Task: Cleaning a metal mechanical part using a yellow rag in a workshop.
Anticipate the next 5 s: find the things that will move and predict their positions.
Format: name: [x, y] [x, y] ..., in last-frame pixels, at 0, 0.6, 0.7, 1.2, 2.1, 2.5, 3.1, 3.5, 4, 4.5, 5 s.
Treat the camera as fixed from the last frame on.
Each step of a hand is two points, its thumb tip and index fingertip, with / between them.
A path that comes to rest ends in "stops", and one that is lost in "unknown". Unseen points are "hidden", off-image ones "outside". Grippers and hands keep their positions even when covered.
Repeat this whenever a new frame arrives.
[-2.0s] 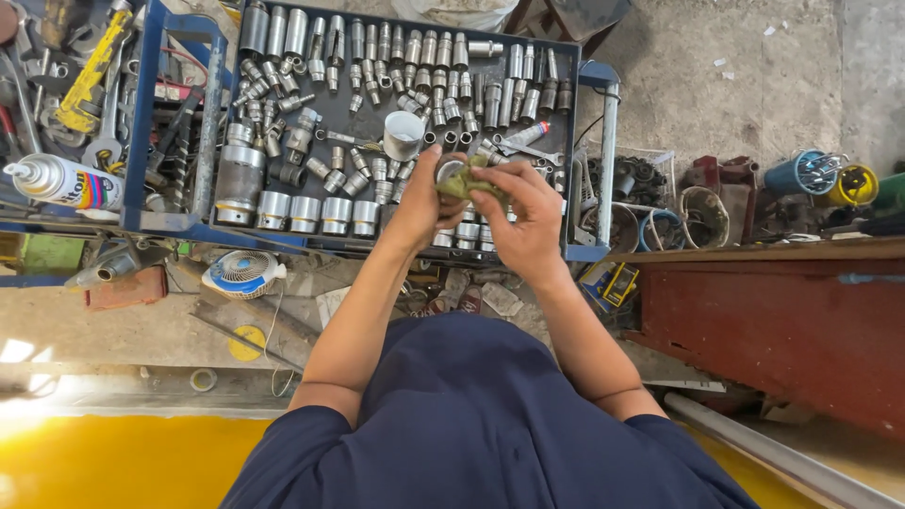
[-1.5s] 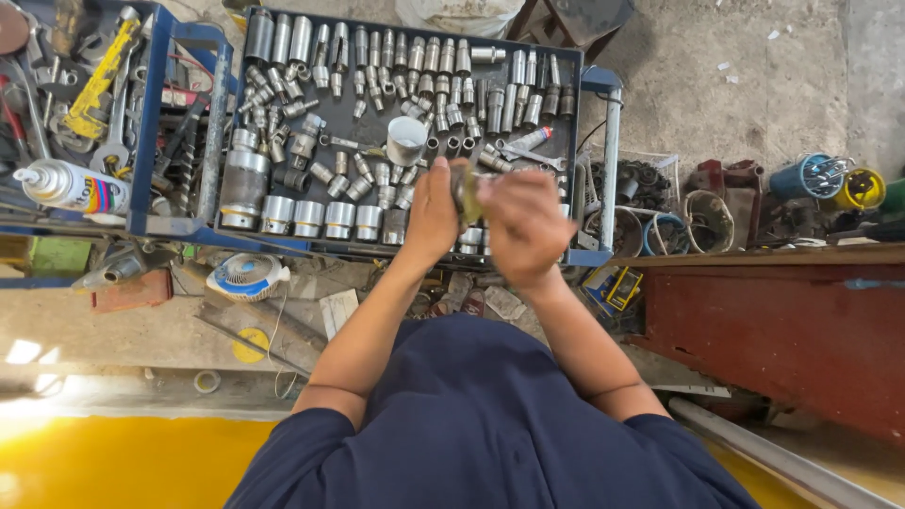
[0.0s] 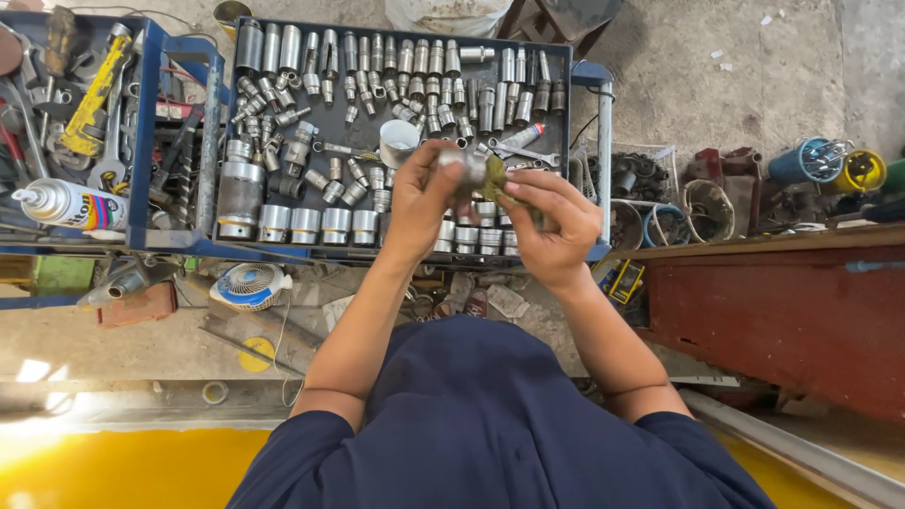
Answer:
yellow-green rag: [495, 178] [493, 164] [472, 169] [468, 170] [475, 181] [471, 177] [462, 184] [460, 205] [456, 210] [463, 219] [471, 219]
chrome socket: [464, 168] [479, 184] [479, 185] [476, 192] [470, 202] [466, 193] [457, 192] [430, 195] [420, 195] [431, 201] [451, 189]
left hand: [445, 160]/[462, 163] [497, 198]/[476, 154] [493, 203]/[480, 163] [484, 204]/[470, 162] [483, 224]/[469, 183] [476, 213]/[462, 166] [445, 169]/[470, 164] [434, 169]/[438, 179] [439, 172]/[426, 179] [441, 179]/[432, 180] [457, 195]/[431, 164]
right hand: [504, 195]/[509, 184] [501, 185]/[499, 171] [485, 196]/[474, 184] [480, 197]/[465, 188] [495, 199]/[484, 194] [491, 194]/[483, 181] [481, 195]/[468, 180] [468, 227]/[473, 216] [468, 223]/[468, 208] [463, 222]/[454, 208] [467, 218]/[458, 196]

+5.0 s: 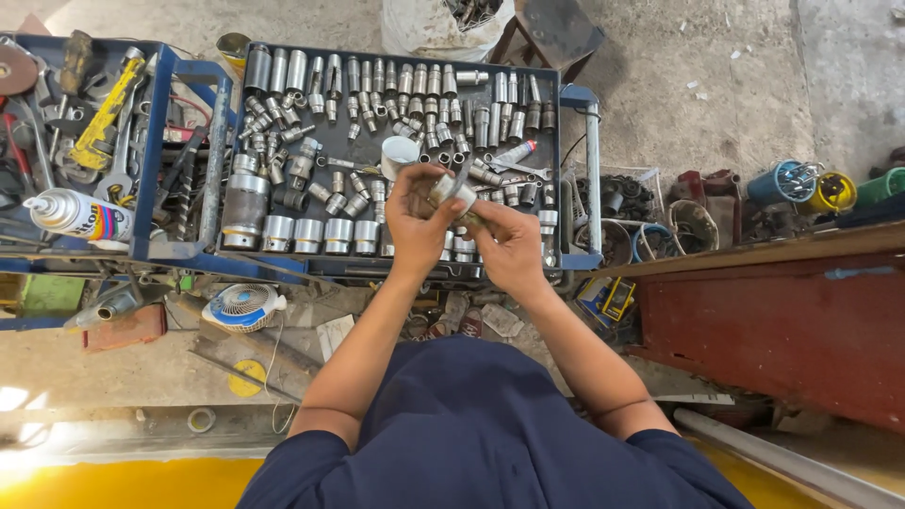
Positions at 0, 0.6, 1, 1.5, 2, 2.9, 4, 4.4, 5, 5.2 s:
yellow-green rag: [471, 222] [473, 220] [469, 227] [473, 225] [493, 193] [492, 197] [429, 243] [436, 245] [528, 217] [539, 228]
chrome socket: [452, 194] [447, 198] [446, 231] [447, 228] [467, 204] [474, 197] [435, 227] [436, 227] [501, 206] [540, 199]
left hand: [458, 198]/[433, 171] [450, 204]/[441, 169] [449, 196]/[438, 216] [452, 196]/[445, 216] [474, 194]/[467, 188] [479, 204]/[470, 162] [436, 183]/[439, 176] [429, 192]/[438, 177] [501, 201]/[494, 187] [536, 208]/[519, 186]
right hand: [467, 222]/[459, 201] [485, 220]/[480, 204] [466, 228]/[470, 212] [470, 229]/[477, 212] [500, 209]/[512, 198] [503, 194]/[502, 175] [452, 245]/[442, 230] [454, 243]/[447, 229] [523, 224]/[534, 208] [535, 235]/[548, 208]

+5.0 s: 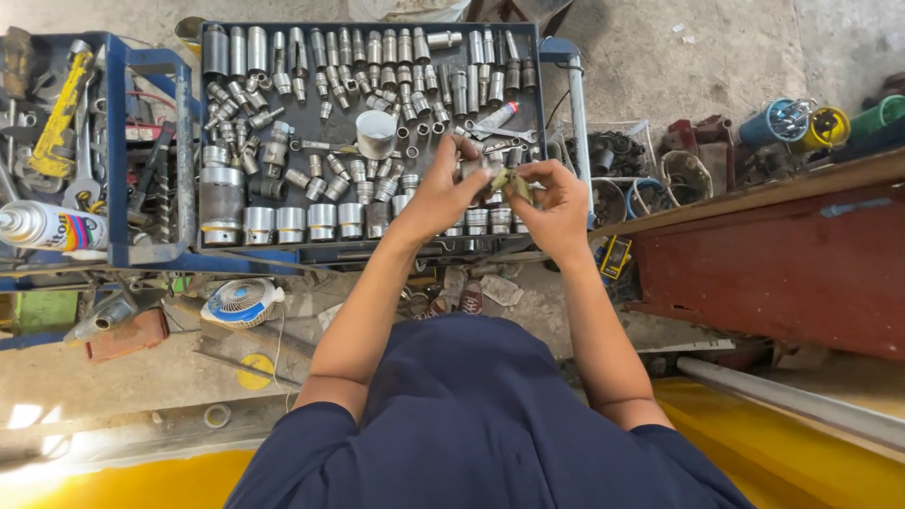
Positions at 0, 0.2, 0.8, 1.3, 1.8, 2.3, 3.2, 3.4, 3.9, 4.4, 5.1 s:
yellow-green rag: [512, 184] [525, 195] [540, 198] [519, 195] [529, 181] [509, 182] [510, 147] [497, 146] [477, 186] [471, 211] [456, 205]
chrome socket: [479, 175] [517, 164] [526, 176] [518, 182] [515, 191] stops
chrome socket with knurled band: hidden hidden hidden hidden [494, 187] [490, 183] [487, 140] [483, 155] [479, 172] [475, 191] [466, 185]
left hand: [482, 170]/[474, 155] [519, 174]/[500, 152] [536, 187]/[515, 172] [519, 188]/[507, 174] [491, 205]/[487, 172] [490, 206]/[492, 168] [487, 167]/[484, 118] [475, 166]/[484, 130] [459, 184]/[479, 164] [427, 179]/[476, 173] [413, 174]/[466, 169]
right hand: [508, 192]/[517, 174] [521, 202]/[533, 173] [534, 210]/[536, 167] [520, 201]/[526, 173] [529, 189]/[535, 164] [509, 192]/[510, 168] [506, 156]/[526, 133] [513, 156]/[513, 132] [498, 196]/[488, 180] [484, 229]/[472, 217] [487, 219]/[466, 207]

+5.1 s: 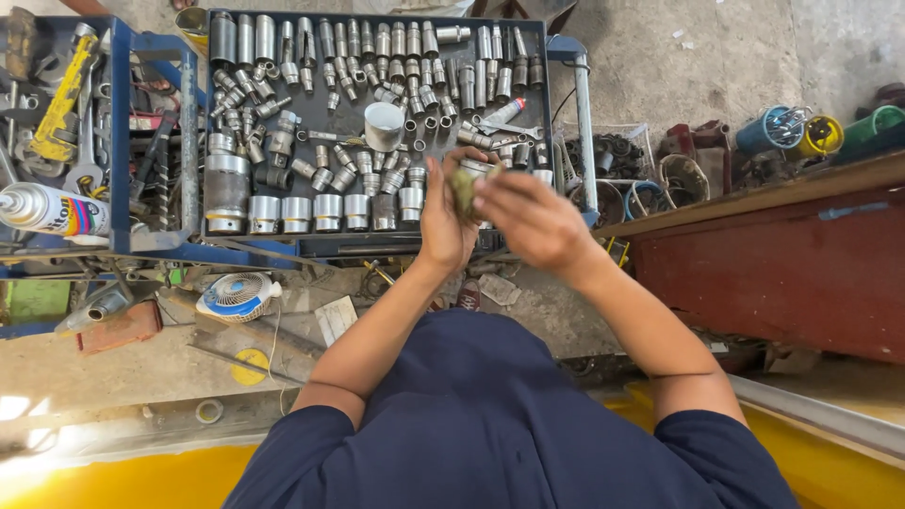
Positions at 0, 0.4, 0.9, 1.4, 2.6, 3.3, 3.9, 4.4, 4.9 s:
yellow-green rag: [468, 191] [481, 161] [519, 156] [583, 124] [475, 186] [485, 179] [502, 166] [498, 168] [504, 163]
left hand: [424, 160]/[477, 157] [432, 155]/[474, 147] [458, 155]/[473, 162] [461, 158]/[480, 162] [423, 152]/[484, 155] [423, 145]/[489, 142] [483, 164]/[503, 141] stops
right hand: [497, 206]/[478, 192] [484, 186]/[494, 147] [557, 155]/[530, 146] [590, 141]/[588, 119] [496, 211]/[467, 201] [509, 207]/[479, 192] [536, 174]/[515, 155] [519, 196]/[493, 185] [537, 177]/[508, 165]

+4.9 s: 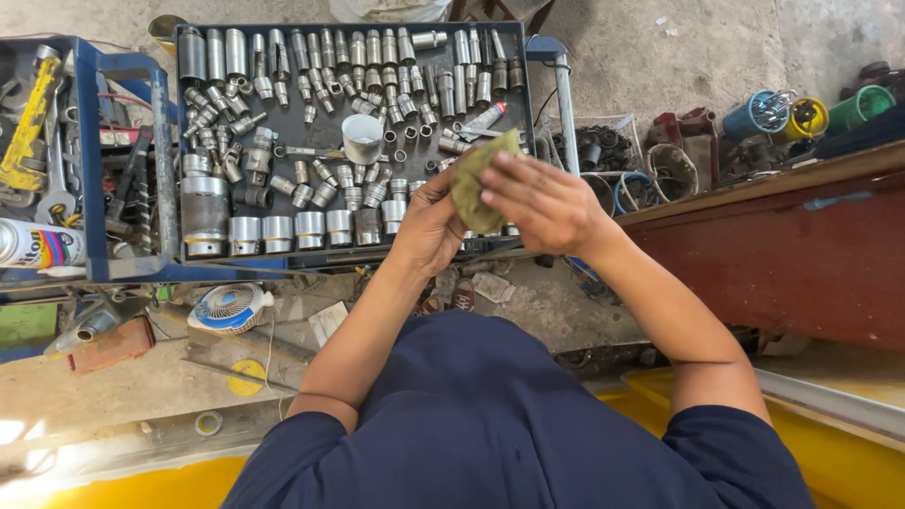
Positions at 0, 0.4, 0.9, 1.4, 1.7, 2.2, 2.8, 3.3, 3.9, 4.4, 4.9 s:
yellow-green rag: [481, 181] [476, 182] [469, 187] [468, 187] [460, 188] [452, 191] [438, 197] [444, 190] [448, 195] [432, 195] [424, 184]
left hand: [462, 185]/[474, 157] [456, 183]/[468, 156] [461, 195]/[470, 177] [448, 194]/[461, 176] [437, 198]/[448, 175] [431, 205]/[447, 184] [414, 204]/[428, 174] [423, 208]/[430, 166] [425, 205]/[436, 169] [427, 204]/[436, 176] [420, 202]/[432, 181]
right hand: [515, 194]/[484, 184] [504, 205]/[473, 197] [504, 205]/[474, 193] [492, 213]/[464, 204] [484, 220]/[453, 213] [476, 224]/[438, 220] [460, 220]/[435, 214] [461, 227]/[429, 227] [453, 224]/[430, 225] [450, 213]/[423, 210] [461, 197]/[425, 194]

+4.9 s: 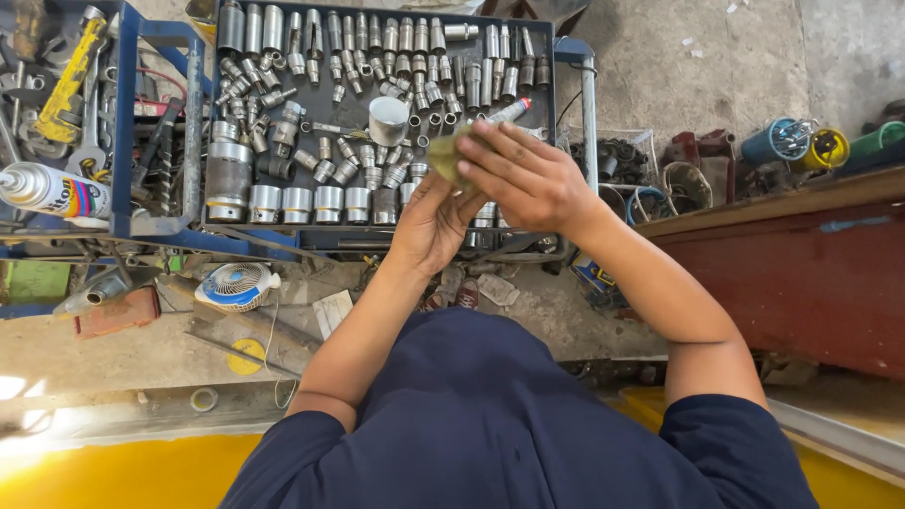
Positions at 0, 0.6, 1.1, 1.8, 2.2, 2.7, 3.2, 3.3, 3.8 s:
yellow-green rag: [451, 156] [470, 144] [463, 147] [449, 156] [452, 159] [446, 188] [458, 171] [448, 188] [459, 168]
chrome socket with knurled band: hidden hidden [455, 171] [464, 149] [470, 136] [473, 146] [479, 145] [479, 150] [472, 143]
left hand: [443, 177]/[457, 158] [445, 176]/[455, 152] [431, 167]/[445, 142] [441, 173]/[449, 142] [439, 161]/[447, 125] [457, 173]/[456, 125] [452, 165]/[461, 129] [453, 164]/[465, 125] [452, 171]/[463, 136]
right hand: [486, 173]/[452, 165] [482, 183]/[453, 169] [501, 147]/[489, 125] [472, 177]/[455, 165] [472, 186]/[457, 175] [479, 196]/[463, 192] [484, 185]/[471, 179] [483, 199]/[470, 196] [492, 182]/[478, 172]

